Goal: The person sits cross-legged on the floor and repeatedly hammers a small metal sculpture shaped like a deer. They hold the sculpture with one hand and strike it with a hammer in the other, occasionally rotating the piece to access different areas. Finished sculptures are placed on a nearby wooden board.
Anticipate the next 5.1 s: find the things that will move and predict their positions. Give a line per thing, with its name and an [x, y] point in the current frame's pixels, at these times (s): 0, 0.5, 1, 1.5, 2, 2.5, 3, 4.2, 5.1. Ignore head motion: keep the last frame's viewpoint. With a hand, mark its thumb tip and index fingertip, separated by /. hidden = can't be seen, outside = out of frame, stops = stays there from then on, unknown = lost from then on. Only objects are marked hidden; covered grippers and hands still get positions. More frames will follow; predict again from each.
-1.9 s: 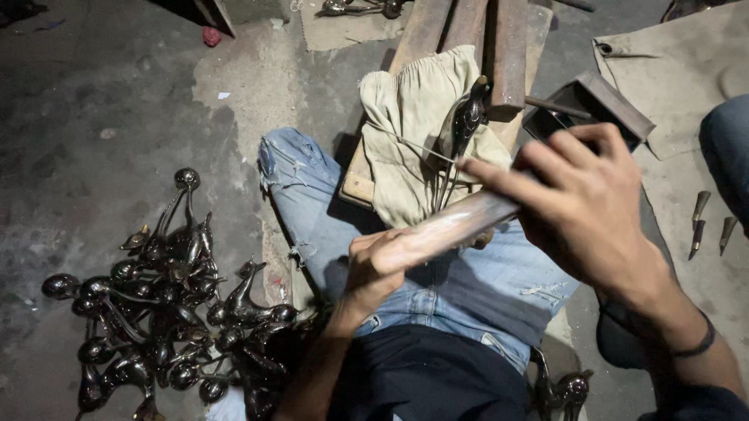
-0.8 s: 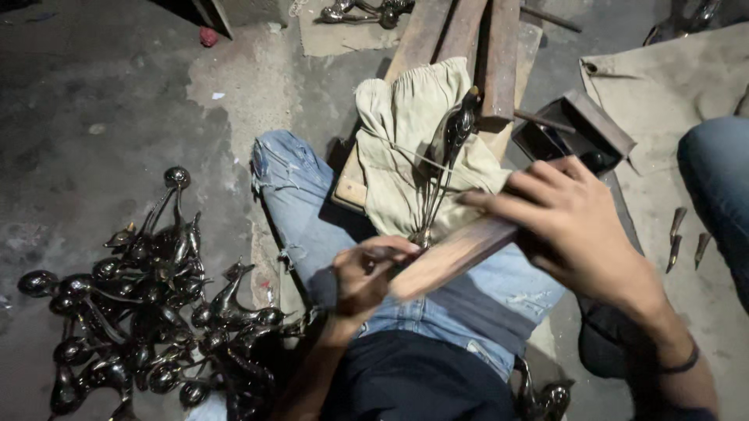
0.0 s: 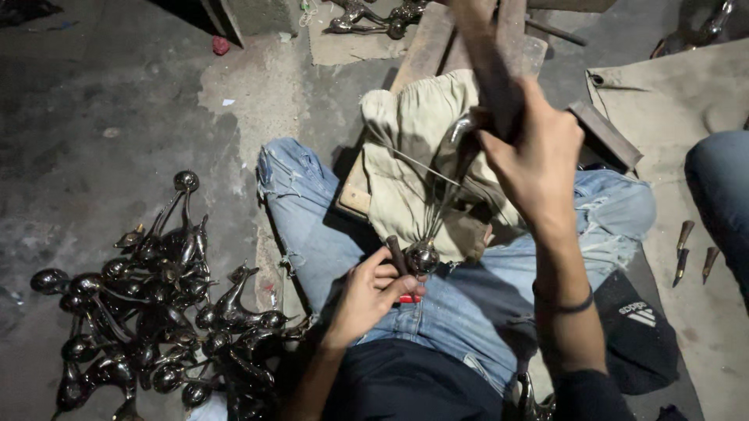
shiny metal deer sculpture: [458, 147] [485, 167] [521, 146] [550, 134] [535, 136] [456, 125] stops
wooden striking stick: [491, 70] [633, 121] [667, 134] [684, 135] [677, 118] [556, 59] [570, 138] [564, 229] [554, 241]
small metal chisel: [400, 262] [374, 254] [395, 252] [425, 240] [432, 255] [418, 256] [411, 257] [496, 205] [501, 215]
left hand: [414, 281]/[413, 265] [395, 267]/[387, 256] [413, 261]/[405, 249] [442, 253]/[437, 241] [445, 264]/[441, 250] [430, 267]/[430, 248] [432, 276]/[427, 259] [456, 203]/[497, 202] [452, 213]/[496, 211]
right hand: [482, 129]/[512, 87] [562, 153]/[568, 149] [622, 134]/[649, 118] [651, 125]/[679, 116] [601, 131]/[651, 98] [513, 73]/[533, 74] [532, 166]/[552, 152] [546, 243]/[564, 219] [555, 265]/[565, 223]

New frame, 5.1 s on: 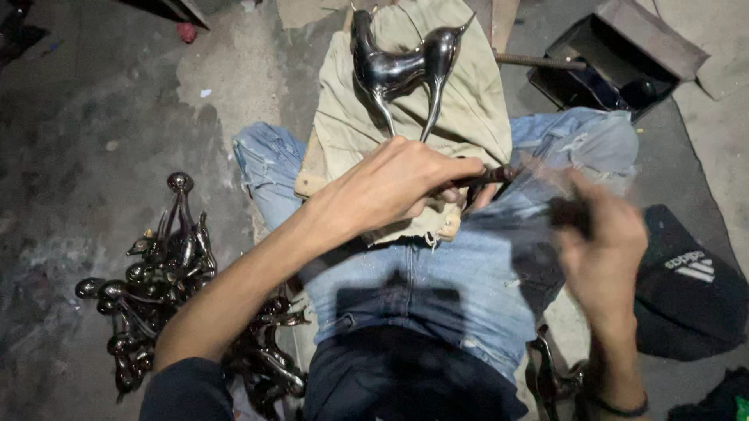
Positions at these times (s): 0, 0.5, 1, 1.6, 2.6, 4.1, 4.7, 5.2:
wooden striking stick: [562, 196] [670, 170] [678, 159] [699, 149] [604, 148] [509, 140] [587, 178] [583, 121]
small metal chisel: [482, 178] [460, 168] [462, 170] [463, 170] [416, 159] [402, 190] [355, 159] [382, 183]
left hand: [426, 184]/[475, 175] [432, 190]/[453, 165] [428, 195]/[452, 162] [416, 188]/[455, 165] [414, 176]/[425, 162] [402, 191]/[403, 173] [375, 166]/[374, 158] [391, 180]/[395, 176]
right hand: [566, 225]/[574, 173] [599, 169]/[666, 128] [613, 191]/[655, 136] [604, 165]/[642, 130] [557, 172]/[577, 148] [559, 135]/[509, 91] [567, 196]/[577, 149] [532, 156]/[551, 125]

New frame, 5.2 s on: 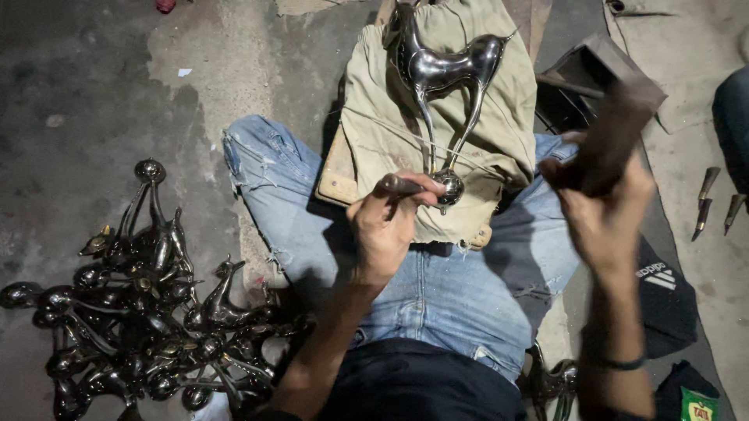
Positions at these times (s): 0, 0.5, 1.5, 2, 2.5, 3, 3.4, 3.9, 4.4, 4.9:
wooden striking stick: [609, 143] [497, 142] [548, 63] [498, 150] [562, 93] [506, 160] [521, 160] [522, 175] [644, 167] [591, 192]
small metal chisel: [407, 187] [408, 200] [411, 180] [407, 198] [423, 178] [422, 189] [421, 197] [383, 145] [341, 87] [359, 32]
left hand: [416, 185]/[422, 181] [415, 187]/[430, 185] [413, 185]/[424, 179] [419, 191]/[434, 186] [427, 183]/[434, 170] [429, 191]/[437, 185] [422, 190]/[435, 186] [431, 210]/[427, 190] [362, 100]/[358, 88] [403, 42]/[371, 45]
right hand: [557, 172]/[576, 144] [549, 125]/[494, 96] [564, 112]/[516, 73] [557, 136]/[467, 104] [556, 119]/[516, 66] [561, 140]/[493, 97] [594, 136]/[513, 108] [561, 153]/[535, 108] [606, 196]/[653, 134] [559, 203]/[582, 203]

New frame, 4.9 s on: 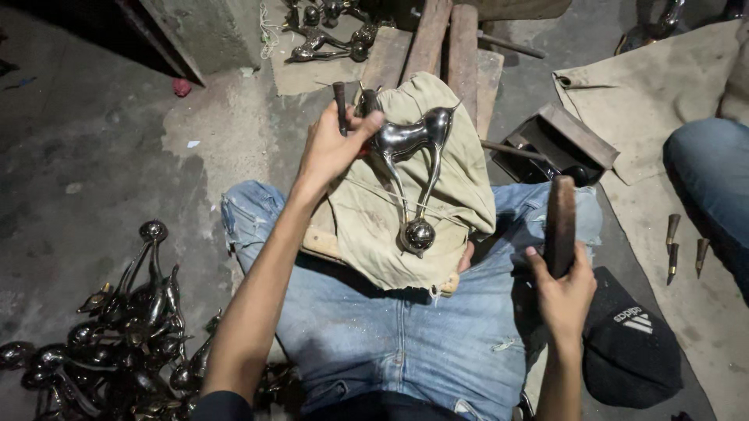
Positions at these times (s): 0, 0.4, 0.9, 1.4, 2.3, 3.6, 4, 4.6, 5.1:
shiny metal deer sculpture: [408, 138] [407, 136] [372, 105] [359, 120] [379, 112] [399, 111] stops
wooden striking stick: [559, 240] [554, 237] [560, 240] [562, 236] [530, 248] [520, 244] [473, 229] [549, 256] [554, 243]
small metal chisel: [342, 111] [333, 104] [299, 94] [332, 69] [346, 70] [339, 86] [340, 139] [414, 183] [438, 208]
left hand: [379, 118]/[353, 121] [389, 118]/[359, 120] [362, 119]/[313, 82] [372, 98]/[324, 61] [398, 93]/[355, 74] [389, 101]/[357, 90] [385, 140]/[358, 133] [422, 203]/[424, 180] [405, 211]/[440, 190]
right hand: [531, 251]/[553, 251] [529, 251]/[556, 247] [535, 257]/[560, 252] [537, 256]/[566, 248] [511, 264]/[533, 255] [505, 260]/[529, 244] [457, 252]/[465, 222] [507, 257]/[523, 247] [526, 258]/[537, 228]

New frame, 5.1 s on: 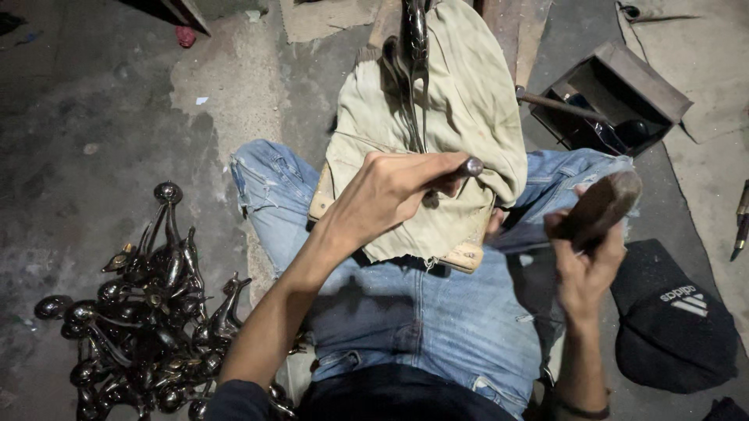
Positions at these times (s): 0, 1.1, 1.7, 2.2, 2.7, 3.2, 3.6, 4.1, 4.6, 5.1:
wooden striking stick: [598, 213] [582, 164] [647, 158] [560, 171] [457, 31] [466, 30] [627, 167] [655, 175] [609, 167] [658, 181]
small metal chisel: [462, 172] [444, 176] [448, 180] [449, 183] [353, 162] [379, 162] [482, 147] [499, 156] [493, 162] [475, 175]
left hand: [423, 175]/[464, 151] [413, 187]/[443, 163] [418, 186]/[445, 167] [422, 190]/[450, 166] [367, 168]/[372, 162] [391, 174]/[392, 163] [468, 171]/[489, 139] [456, 165]/[507, 138] [439, 167]/[494, 153] [428, 190]/[464, 164]
right hand: [562, 229]/[579, 195] [612, 178]/[590, 120] [602, 166]/[595, 114] [599, 185]/[594, 141] [418, 58]/outside [436, 60]/outside [572, 183]/[607, 166] [588, 189]/[627, 156] [580, 192]/[656, 122] [617, 208]/[651, 186]

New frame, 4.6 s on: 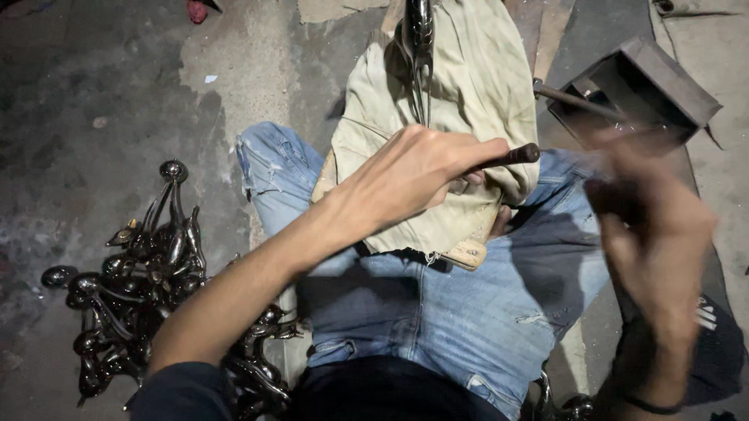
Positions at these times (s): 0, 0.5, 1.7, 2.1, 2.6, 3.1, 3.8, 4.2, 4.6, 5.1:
wooden striking stick: [626, 170] [677, 187] [607, 207] [666, 188] [581, 171] [587, 186] [554, 171] [562, 185] [613, 161] [629, 150]
small metal chisel: [503, 158] [484, 171] [464, 143] [482, 155] [487, 168] [465, 155] [445, 170] [451, 165] [466, 156] [466, 162]
left hand: [447, 159]/[505, 148] [434, 183]/[473, 158] [444, 154]/[473, 133] [447, 157]/[485, 146] [435, 163]/[483, 154] [436, 164]/[474, 142] [418, 188]/[447, 157] [423, 179]/[450, 150] [427, 167]/[460, 139] [420, 171]/[453, 150]
right hand: [593, 194]/[681, 124] [630, 213]/[669, 192] [563, 216]/[595, 202] [622, 202]/[655, 168] [597, 195]/[597, 144] [586, 219]/[591, 153] [608, 184]/[569, 126] [608, 206]/[573, 149] [613, 189]/[636, 113] [602, 186]/[596, 146]

